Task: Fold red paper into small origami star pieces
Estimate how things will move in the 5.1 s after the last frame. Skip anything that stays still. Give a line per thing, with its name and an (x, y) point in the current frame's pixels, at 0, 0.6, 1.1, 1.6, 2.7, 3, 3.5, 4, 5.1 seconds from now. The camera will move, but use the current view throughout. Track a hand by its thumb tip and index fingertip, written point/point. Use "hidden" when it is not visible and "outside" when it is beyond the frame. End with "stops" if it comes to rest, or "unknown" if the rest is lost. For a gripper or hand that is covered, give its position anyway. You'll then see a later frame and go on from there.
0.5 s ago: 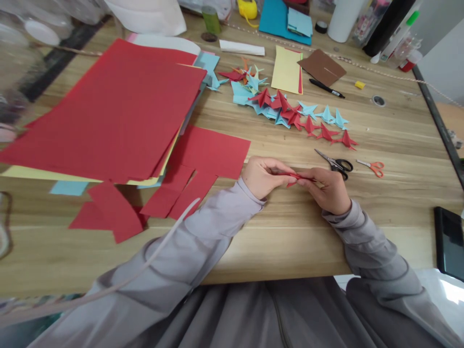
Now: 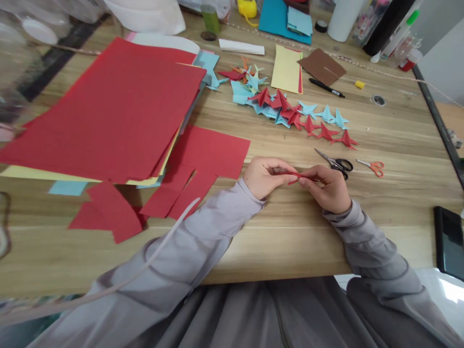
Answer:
left hand: (303, 179)/(297, 173) (300, 178)/(297, 177) (300, 178)/(297, 178) (302, 177)/(297, 178) (301, 185)/(299, 174) (302, 188)/(302, 170) (305, 185)/(301, 169) (301, 169)/(296, 166) (305, 173)/(301, 181)

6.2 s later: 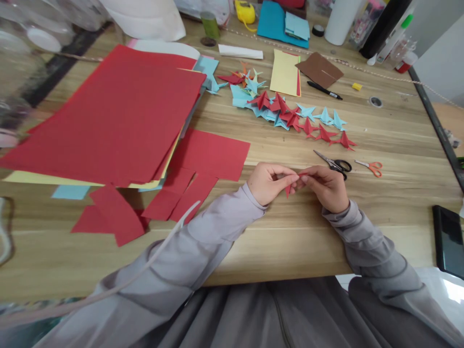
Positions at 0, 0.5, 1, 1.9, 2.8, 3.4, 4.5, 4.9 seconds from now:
left hand: (307, 177)/(301, 183) (304, 178)/(300, 182) (299, 177)/(299, 183) stops

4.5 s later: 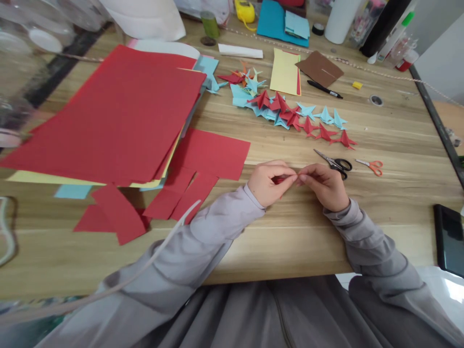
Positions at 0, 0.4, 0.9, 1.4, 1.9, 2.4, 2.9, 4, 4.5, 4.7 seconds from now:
left hand: (297, 175)/(298, 181) (298, 177)/(299, 181) (296, 176)/(299, 178) (297, 176)/(300, 172) (296, 175)/(298, 178) (296, 176)/(300, 171) (296, 178)/(298, 179) stops

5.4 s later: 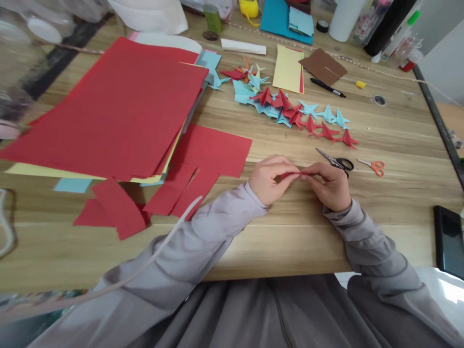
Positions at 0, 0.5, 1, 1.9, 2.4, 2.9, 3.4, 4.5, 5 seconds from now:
left hand: (299, 173)/(301, 174) (296, 174)/(299, 177) (298, 171)/(298, 173) (297, 174)/(297, 177) (296, 173)/(296, 177) (296, 175)/(295, 180) (294, 170)/(296, 162) (301, 173)/(299, 175) (299, 165)/(296, 157)
right hand: (301, 177)/(299, 176) (304, 176)/(296, 178) (303, 173)/(301, 174) (302, 176)/(298, 177) (306, 174)/(299, 177) (303, 176)/(299, 181) (305, 171)/(305, 164) (302, 176)/(299, 178) (304, 169)/(303, 171)

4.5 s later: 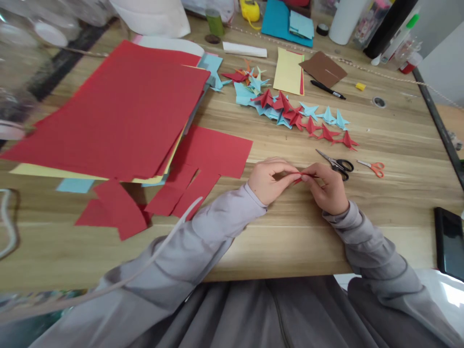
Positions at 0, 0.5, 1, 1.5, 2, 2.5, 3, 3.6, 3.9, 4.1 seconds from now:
small folded red paper piece: (298, 178) (300, 172) (294, 170) (300, 166) (304, 167) (301, 164) (297, 167) (294, 167) (287, 169) (290, 170)
left hand: (302, 175)/(299, 176) (299, 166)/(296, 159) (307, 178)/(302, 172) (306, 168)/(303, 169) (310, 174)/(301, 169) (292, 155)/(292, 158) (299, 171)/(295, 170) (297, 171)/(295, 166) (297, 176)/(294, 166) (297, 175)/(293, 172)
right hand: (302, 177)/(299, 179) (304, 170)/(303, 172) (302, 175)/(301, 176) (306, 168)/(306, 176) (307, 167)/(303, 175) (301, 167)/(299, 170) (303, 171)/(309, 163) (302, 170)/(307, 167) (304, 171)/(306, 173) (303, 174)/(306, 172)

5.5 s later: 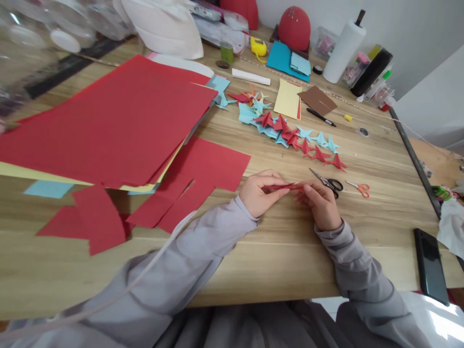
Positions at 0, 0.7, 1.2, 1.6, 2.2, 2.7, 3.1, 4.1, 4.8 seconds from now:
small folded red paper piece: (284, 187) (285, 187) (285, 187) (285, 188) (289, 194) (290, 189) stops
right hand: (304, 185)/(297, 187) (295, 193)/(297, 197) (293, 197)/(296, 196) (298, 189)/(298, 198) (300, 187)/(301, 193) (310, 184)/(310, 181) (298, 191)/(299, 187) (297, 192)/(290, 190) (297, 193)/(294, 189)

